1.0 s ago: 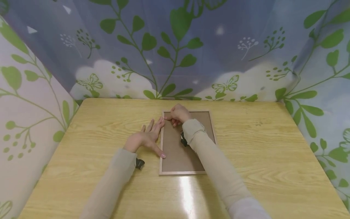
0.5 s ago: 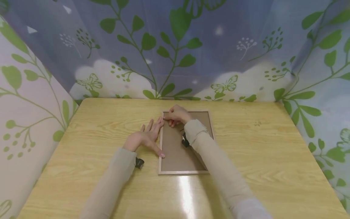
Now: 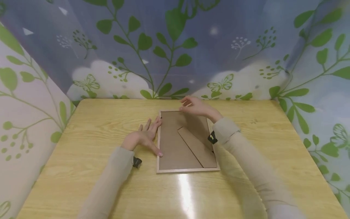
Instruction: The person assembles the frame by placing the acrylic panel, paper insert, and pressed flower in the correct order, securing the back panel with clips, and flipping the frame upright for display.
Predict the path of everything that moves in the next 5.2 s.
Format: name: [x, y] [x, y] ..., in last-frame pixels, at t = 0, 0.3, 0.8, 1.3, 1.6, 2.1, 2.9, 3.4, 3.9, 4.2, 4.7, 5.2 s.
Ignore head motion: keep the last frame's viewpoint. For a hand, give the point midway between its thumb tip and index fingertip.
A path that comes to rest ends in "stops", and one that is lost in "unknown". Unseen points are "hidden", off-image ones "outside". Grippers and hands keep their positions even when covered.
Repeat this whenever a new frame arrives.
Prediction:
wooden picture frame with pressed flower: [185, 140] [185, 140] [185, 140] [185, 140] [185, 140] [185, 140] [185, 140] [186, 136] [188, 128] [189, 119] [191, 106] [191, 98]
right hand: [180, 106] [196, 113] [203, 136] [204, 137] [200, 140] [195, 145] [193, 142] [194, 140] [197, 133] [198, 128] [198, 115] [196, 114]

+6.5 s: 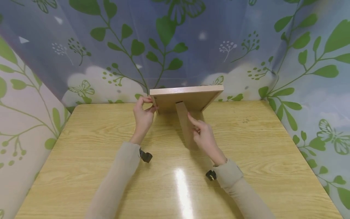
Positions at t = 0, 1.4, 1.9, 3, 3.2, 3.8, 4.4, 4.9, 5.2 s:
wooden picture frame with pressed flower: [184, 100] [185, 100] [185, 100] [185, 101] [186, 102] [187, 105] [187, 109] [184, 113] [184, 114]
left hand: [155, 106] [156, 104] [150, 95] [154, 103] [157, 107] [166, 121] [179, 130] [184, 135] [175, 116]
right hand: [190, 121] [191, 121] [220, 101] [217, 92] [217, 90] [216, 84] [214, 77] [207, 77] [207, 88]

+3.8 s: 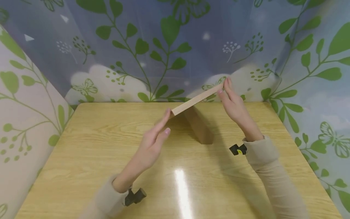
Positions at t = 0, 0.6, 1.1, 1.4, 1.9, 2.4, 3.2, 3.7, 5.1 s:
wooden picture frame with pressed flower: [191, 104] [191, 108] [188, 112] [188, 113] [188, 113] [188, 113] [189, 113] [189, 115] [185, 111]
left hand: [170, 120] [183, 129] [188, 133] [179, 115] [183, 86] [198, 77] [198, 77] [182, 76] [155, 99]
right hand: [220, 85] [217, 78] [211, 77] [211, 88] [199, 135] [191, 144] [196, 142] [205, 132] [213, 96]

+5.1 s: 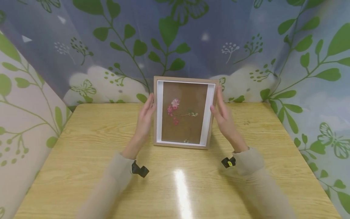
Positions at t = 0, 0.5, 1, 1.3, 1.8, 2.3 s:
wooden picture frame with pressed flower: [184, 113] [184, 112] [184, 109] [183, 107] stops
left hand: [154, 100] [157, 112] [158, 111] [158, 109] stops
right hand: [212, 97] [211, 108] [211, 104] [211, 101] stops

